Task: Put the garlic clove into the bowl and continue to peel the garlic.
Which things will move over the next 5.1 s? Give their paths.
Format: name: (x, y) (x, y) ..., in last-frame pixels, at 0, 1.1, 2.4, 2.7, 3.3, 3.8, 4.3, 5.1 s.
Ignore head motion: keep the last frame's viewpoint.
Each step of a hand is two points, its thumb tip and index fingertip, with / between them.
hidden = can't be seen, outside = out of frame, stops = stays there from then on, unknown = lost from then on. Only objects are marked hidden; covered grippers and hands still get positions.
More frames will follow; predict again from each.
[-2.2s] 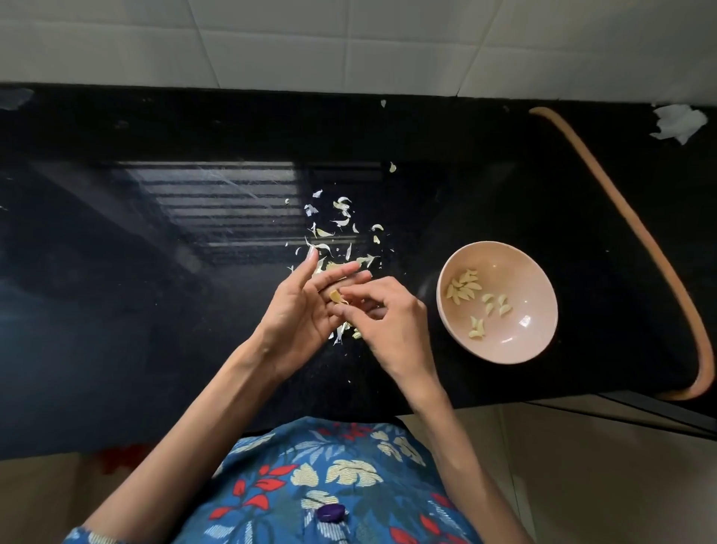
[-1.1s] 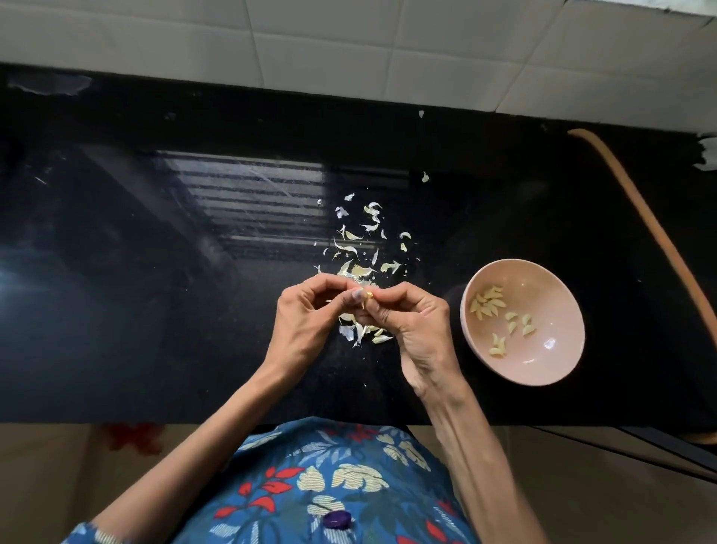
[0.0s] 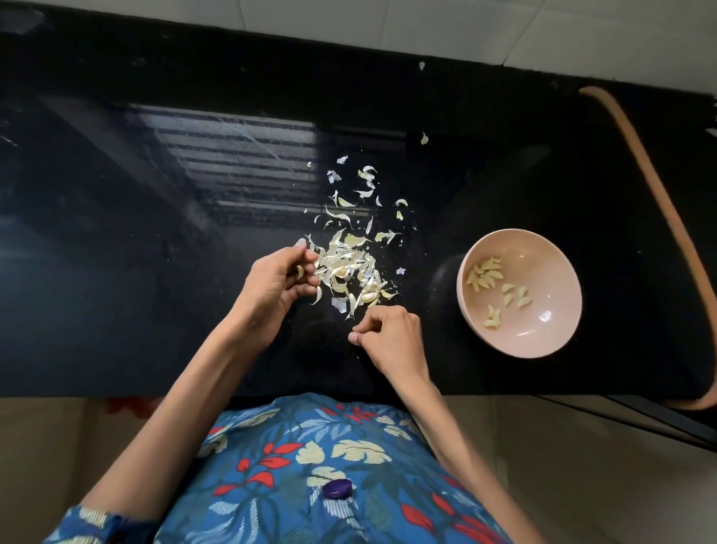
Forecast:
small garlic clove: hidden (377, 289) (373, 248) (360, 246) (370, 250) (366, 251) (366, 254) (359, 242)
left hand: (306, 241)/(316, 257) (365, 284)/(370, 296) (363, 241)/(367, 249) (355, 241)/(358, 247) (352, 248)/(340, 249) (362, 249)/(362, 241) (359, 252)/(355, 256) (351, 241)/(344, 244)
right hand: (352, 334)/(353, 335) (381, 297)/(378, 285) (372, 256)/(371, 236) (367, 247)/(368, 236) (374, 249)/(372, 244) (374, 247)/(373, 245) (367, 244)/(369, 247) (358, 253)/(362, 237)

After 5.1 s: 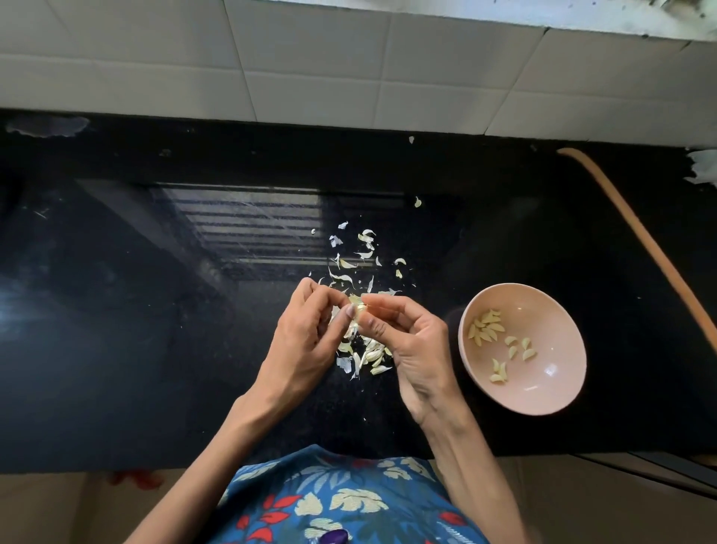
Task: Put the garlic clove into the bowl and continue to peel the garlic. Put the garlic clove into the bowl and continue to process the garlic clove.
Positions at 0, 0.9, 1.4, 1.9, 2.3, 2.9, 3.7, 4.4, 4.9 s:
small garlic clove: (358, 307) (399, 309) (465, 345) (525, 378) stops
small garlic clove: hidden hidden (351, 324) (367, 326) (371, 396) (373, 382) (376, 362) (368, 328) (363, 318)
left hand: (351, 307)/(345, 310) (329, 305)/(320, 317) (321, 290)/(364, 306) (333, 308)/(364, 303) (326, 329)/(321, 324) (335, 313)/(334, 324) (363, 363)/(370, 351) (363, 332)/(367, 335) (353, 315)/(356, 318)
right hand: (358, 320)/(361, 303) (401, 317)/(400, 296) (483, 324)/(484, 311) (367, 336)/(373, 328) (364, 402)/(372, 393) (368, 407)/(368, 411) (380, 373)/(382, 368) (369, 334)/(370, 323) (373, 319)/(369, 316)

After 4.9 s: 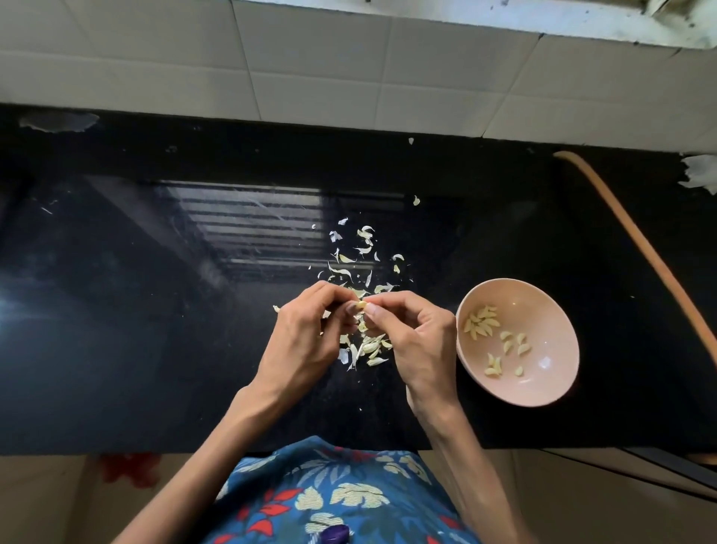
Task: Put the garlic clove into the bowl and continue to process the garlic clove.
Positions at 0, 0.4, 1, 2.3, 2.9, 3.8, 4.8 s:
small garlic clove: (360, 305) (360, 296) (359, 296) (363, 291) (361, 296) (359, 292) (361, 284)
left hand: (350, 302)/(353, 305) (354, 295)/(356, 300) (355, 297)/(358, 299) (356, 299)/(361, 299) (362, 300)/(357, 304) (358, 287)/(360, 294) (358, 287)/(364, 284)
right hand: (370, 306)/(365, 303) (368, 298)/(364, 298) (364, 300)/(363, 296) (362, 299)/(367, 289) (368, 297)/(364, 296) (361, 302)/(363, 285) (363, 294)/(370, 284)

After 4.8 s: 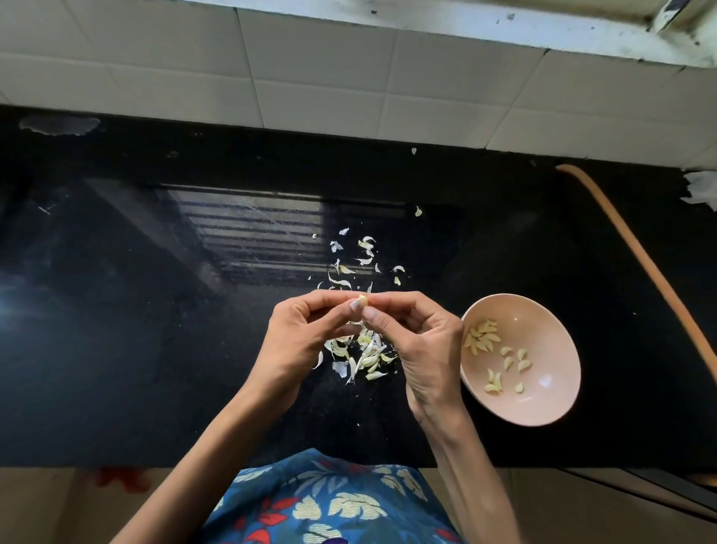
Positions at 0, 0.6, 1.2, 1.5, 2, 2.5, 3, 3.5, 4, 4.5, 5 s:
small garlic clove: (362, 301) (357, 305) (356, 306) (366, 306) (352, 308) (351, 316) (362, 309) (363, 306) (362, 305) (365, 311) (362, 305)
left hand: (359, 303)/(365, 299) (353, 308)/(357, 306) (357, 305)/(359, 311) (361, 313)/(367, 315) (350, 312)/(349, 310) (347, 316)/(349, 327) (354, 310)/(362, 316) (357, 308)/(361, 314) (350, 308)/(358, 313) (364, 319)/(367, 305) (366, 314)/(358, 304)
right hand: (364, 311)/(371, 301) (359, 314)/(364, 305) (362, 309)/(360, 303) (371, 312)/(369, 306) (354, 314)/(358, 307) (360, 318)/(356, 315) (366, 308)/(366, 303) (368, 312)/(367, 303) (372, 309)/(369, 306) (372, 315)/(372, 311) (367, 306)/(366, 310)

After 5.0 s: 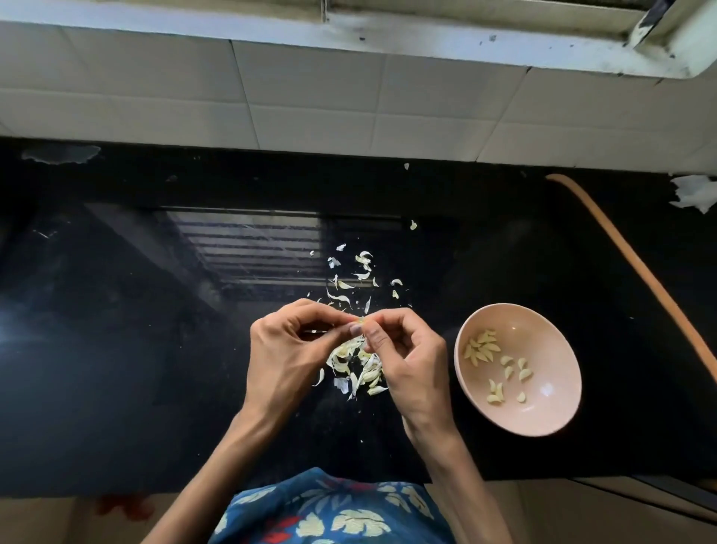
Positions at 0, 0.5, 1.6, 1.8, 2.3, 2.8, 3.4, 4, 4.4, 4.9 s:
small garlic clove: (361, 322) (365, 321) (365, 320) (363, 320) (363, 321) (370, 328) (369, 331) stops
left hand: (364, 330)/(356, 321) (351, 325)/(355, 323) (359, 320)/(361, 318) (358, 316)/(354, 314) (360, 318)/(349, 318) (363, 334)/(367, 329) (342, 326)/(346, 325) (363, 339)/(365, 318) stops
right hand: (365, 323)/(364, 326) (370, 319)/(371, 328) (369, 319)/(380, 305) (358, 331)/(376, 304) (366, 325)/(391, 282) (375, 329)/(379, 305) (372, 337)/(377, 328) (377, 337)/(379, 330) (368, 335)/(369, 330) (369, 337)/(367, 338)

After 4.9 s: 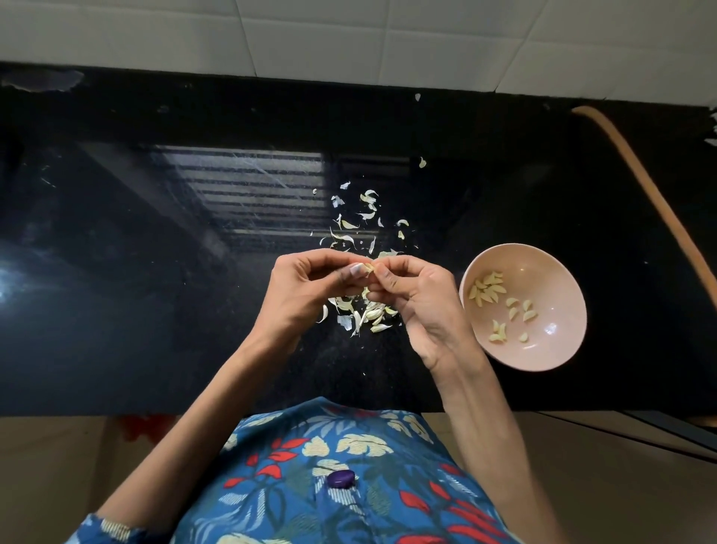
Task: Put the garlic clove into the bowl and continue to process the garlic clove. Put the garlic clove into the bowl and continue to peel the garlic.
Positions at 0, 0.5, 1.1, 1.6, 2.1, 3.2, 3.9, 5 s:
small garlic clove: (370, 268) (372, 263) (363, 274) (364, 273) (368, 268) (376, 270) (459, 284) (495, 336)
left hand: (364, 270)/(367, 264) (361, 264)/(369, 264) (357, 281)/(359, 255) (359, 278)/(364, 253) (362, 268)/(369, 249) (369, 271)/(369, 270) (311, 269)/(319, 258) (332, 314)/(321, 319)
right hand: (372, 272)/(371, 271) (378, 265)/(376, 259) (380, 254)/(391, 250) (366, 276)/(368, 259) (370, 275)/(372, 257) (382, 274)/(385, 262) (456, 297)/(465, 285) (380, 320)/(378, 313)

